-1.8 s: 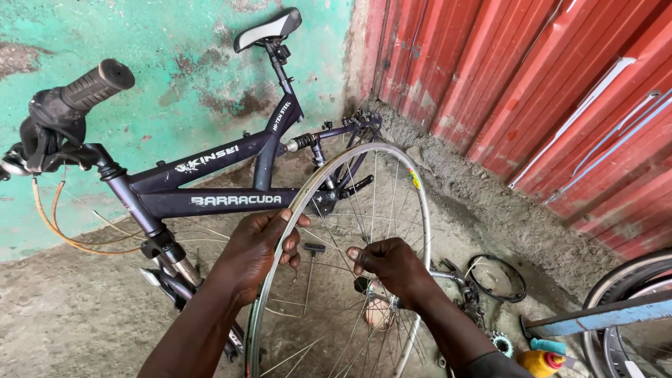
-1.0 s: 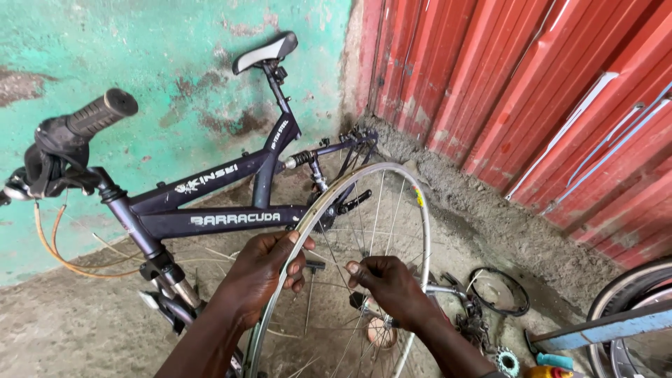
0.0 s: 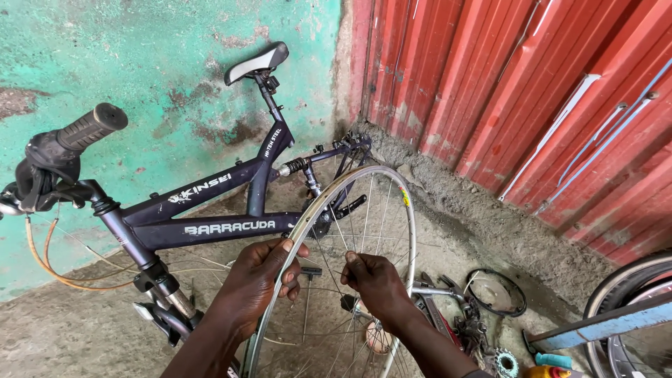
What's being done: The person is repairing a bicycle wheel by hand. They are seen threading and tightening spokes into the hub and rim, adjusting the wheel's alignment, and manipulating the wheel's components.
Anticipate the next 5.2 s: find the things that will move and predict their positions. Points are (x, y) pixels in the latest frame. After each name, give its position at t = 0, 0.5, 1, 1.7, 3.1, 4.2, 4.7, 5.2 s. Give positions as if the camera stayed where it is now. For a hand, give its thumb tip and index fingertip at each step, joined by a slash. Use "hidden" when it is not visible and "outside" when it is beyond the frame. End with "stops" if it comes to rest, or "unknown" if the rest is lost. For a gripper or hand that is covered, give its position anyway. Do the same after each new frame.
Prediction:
spoked bicycle wheel with silver rim: (334, 286) (335, 287) (336, 286) (359, 272) (358, 299) (356, 299) (348, 295) (345, 295)
left hand: (289, 241)/(308, 258) (292, 242)/(308, 256) (292, 242)/(310, 256) (328, 248)/(345, 283) (361, 272)/(383, 277) (362, 281)/(359, 303) (364, 271)/(364, 294) (366, 268)/(358, 294)
right hand: (349, 254)/(346, 287) (351, 253)/(347, 286) (353, 251)/(347, 280) (374, 247)/(362, 270) (368, 246)/(365, 253) (393, 248)/(386, 245) (387, 267)/(379, 267) (387, 259)/(379, 257)

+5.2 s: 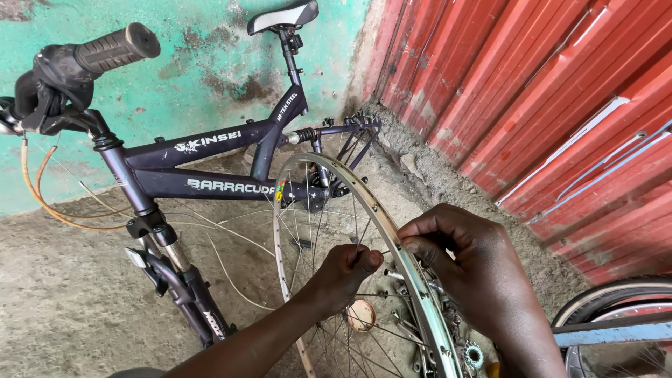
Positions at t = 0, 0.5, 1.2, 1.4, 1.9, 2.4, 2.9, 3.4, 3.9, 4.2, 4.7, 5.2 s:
left hand: (377, 255)/(362, 279) (377, 256)/(355, 278) (376, 254)/(355, 276) (376, 254)/(354, 276) (376, 253)/(355, 276) (377, 254)/(355, 278) (385, 262)/(363, 281) (384, 265)/(361, 284) stops
right hand: (414, 247)/(406, 245) (414, 257)/(406, 252) (415, 244)/(405, 241) (414, 244)/(404, 241) (412, 245)/(404, 241) (416, 259)/(408, 245) (418, 265)/(417, 259) (422, 272)/(414, 256) (420, 274)/(414, 267) (417, 272)/(411, 265) (414, 272)/(412, 264) (412, 275)/(407, 272)

